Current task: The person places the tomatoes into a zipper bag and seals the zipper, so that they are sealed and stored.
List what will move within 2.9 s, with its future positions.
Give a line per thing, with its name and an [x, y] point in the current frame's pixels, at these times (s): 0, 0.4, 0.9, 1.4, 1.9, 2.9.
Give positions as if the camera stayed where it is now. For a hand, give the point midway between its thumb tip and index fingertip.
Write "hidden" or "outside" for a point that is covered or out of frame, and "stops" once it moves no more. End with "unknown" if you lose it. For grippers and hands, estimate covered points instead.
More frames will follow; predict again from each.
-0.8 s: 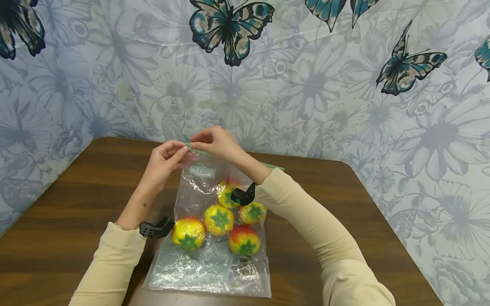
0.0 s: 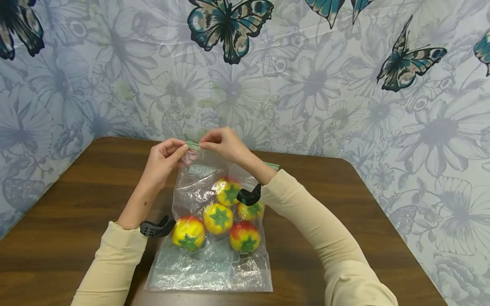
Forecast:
left hand: [186, 146] [184, 145] [180, 145] [179, 146] stops
right hand: [198, 146] [212, 149] [229, 152] [246, 157] [262, 160] [269, 158]

